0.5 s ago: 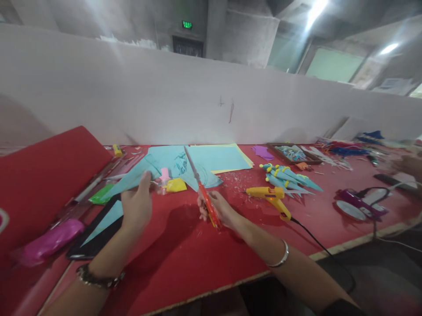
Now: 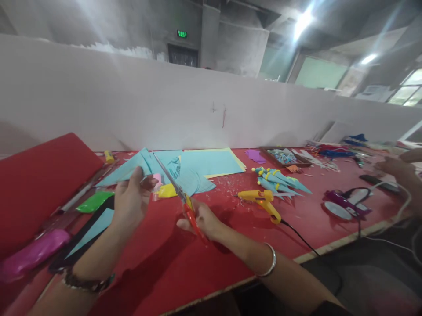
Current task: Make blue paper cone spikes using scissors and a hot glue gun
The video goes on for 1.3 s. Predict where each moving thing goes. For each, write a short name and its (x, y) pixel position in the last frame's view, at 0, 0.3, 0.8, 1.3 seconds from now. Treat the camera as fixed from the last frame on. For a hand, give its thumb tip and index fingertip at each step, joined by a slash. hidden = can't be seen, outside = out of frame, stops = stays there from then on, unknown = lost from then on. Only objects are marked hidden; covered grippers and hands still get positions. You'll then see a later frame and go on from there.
scissors with red and yellow handles: (185, 199) (188, 195) (192, 189) (194, 190)
folded blue paper triangle: (132, 168) (143, 149) (150, 140) (148, 137)
left hand: (144, 163)/(140, 174) (156, 145)/(152, 156) (165, 136)/(165, 143) (163, 136)/(167, 141)

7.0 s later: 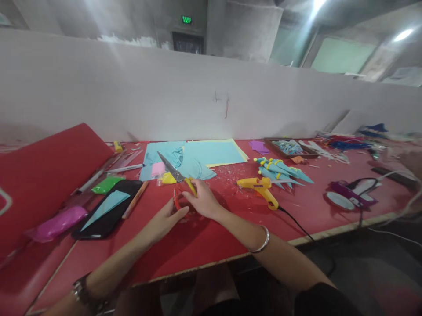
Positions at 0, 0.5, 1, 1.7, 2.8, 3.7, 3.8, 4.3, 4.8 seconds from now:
scissors with red and yellow handles: (180, 179) (164, 180) (163, 183) (163, 181) (168, 184) stops
fan-shaped blue paper piece: (195, 169) (195, 169) (193, 169) (195, 190) (190, 224) (191, 231) (191, 231) (193, 227) (192, 226)
right hand: (184, 192)/(187, 185) (194, 188)/(188, 183) (190, 182)/(190, 173) (204, 170)/(205, 177) (200, 245)/(200, 234) (211, 241)/(209, 244) (211, 240)/(210, 243) (212, 241)/(214, 243) (211, 234)/(214, 239)

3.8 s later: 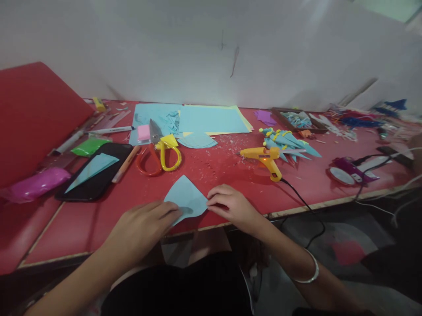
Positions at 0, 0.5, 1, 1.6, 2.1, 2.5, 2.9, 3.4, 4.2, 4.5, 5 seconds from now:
left hand: (170, 216)/(182, 217) (182, 212)/(179, 214) (182, 205)/(175, 210) (182, 206)/(176, 211) (180, 204)/(170, 214) (177, 201)/(168, 213) (174, 201)/(170, 211) (172, 198)/(168, 205) (172, 210)/(199, 208) (148, 222)/(181, 215) (142, 231)/(166, 216)
right hand: (207, 208)/(206, 210) (208, 208)/(210, 210) (207, 202)/(210, 206) (207, 202)/(206, 205) (205, 202)/(209, 206) (201, 203)/(208, 205) (201, 201)/(208, 205) (202, 200)/(208, 205) (203, 199)/(208, 204) (205, 200)/(209, 203) (222, 196)/(212, 194)

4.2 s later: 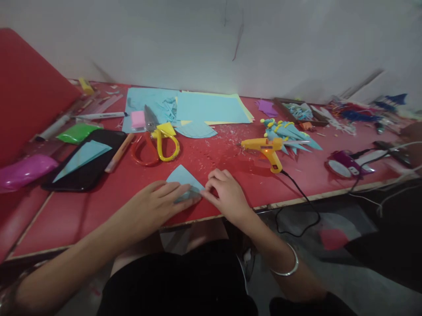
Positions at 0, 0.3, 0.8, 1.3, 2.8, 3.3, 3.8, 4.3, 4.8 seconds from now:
fan-shaped blue paper piece: (184, 183) (182, 185) (183, 186) (197, 188) stops
left hand: (170, 200)/(198, 199) (145, 213)/(179, 205) (139, 222)/(164, 206) (180, 221)/(190, 196) (184, 202)/(178, 207) (180, 199)/(169, 208) (179, 199)/(163, 212) (177, 202)/(172, 202) (173, 202)/(190, 194)
right hand: (202, 190)/(207, 194) (204, 191)/(208, 194) (221, 187)/(211, 185) (187, 222)/(194, 196) (200, 195)/(202, 197) (196, 189)/(205, 195) (197, 187)/(203, 192) (198, 187)/(203, 189) (199, 186)/(204, 182)

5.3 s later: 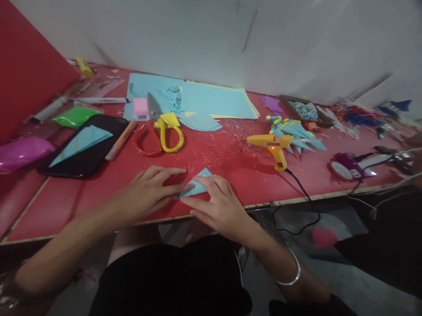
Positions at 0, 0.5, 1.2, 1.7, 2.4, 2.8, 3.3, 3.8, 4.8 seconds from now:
yellow hot glue gun: (273, 142) (273, 142) (273, 142) (273, 142) (273, 142) (273, 142) (282, 137) (238, 167) (234, 174)
fan-shaped blue paper piece: (198, 183) (200, 182) (200, 181) (195, 179) (198, 180) (198, 178) (200, 175) stops
left hand: (174, 194)/(190, 187) (177, 195)/(191, 186) (170, 193)/(190, 187) (166, 193)/(187, 184) (186, 212)/(200, 190) (188, 200)/(201, 183) (189, 192)/(201, 180) stops
right hand: (192, 209)/(183, 198) (202, 210)/(196, 192) (224, 191)/(220, 179) (209, 181)/(201, 176) (249, 166)/(238, 175) (282, 154)/(290, 147) (275, 149)/(276, 144) (237, 183)/(243, 173) (244, 185)/(244, 180)

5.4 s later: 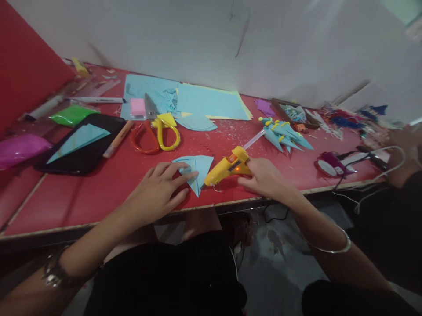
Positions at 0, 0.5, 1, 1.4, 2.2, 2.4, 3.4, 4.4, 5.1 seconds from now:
yellow hot glue gun: (231, 165) (233, 160) (236, 152) (237, 149) (249, 136) (259, 131) (261, 133) stops
fan-shaped blue paper piece: (197, 171) (197, 171) (197, 172) (197, 171) (197, 171) (195, 170) (193, 167) (193, 134) (195, 143)
left hand: (187, 188)/(197, 175) (187, 188)/(196, 175) (187, 188)/(195, 176) (187, 188)/(195, 175) (186, 188)/(195, 175) (186, 182)/(190, 167) (186, 164)/(176, 163) (183, 130)/(180, 131) (191, 138)/(191, 138)
right hand: (241, 176)/(241, 173) (243, 170)/(243, 168) (245, 164)/(243, 160) (245, 160)/(245, 157) (243, 148)/(248, 142) (256, 143)/(257, 137) (252, 161)/(248, 166) (210, 151)/(194, 141) (192, 146)/(193, 146)

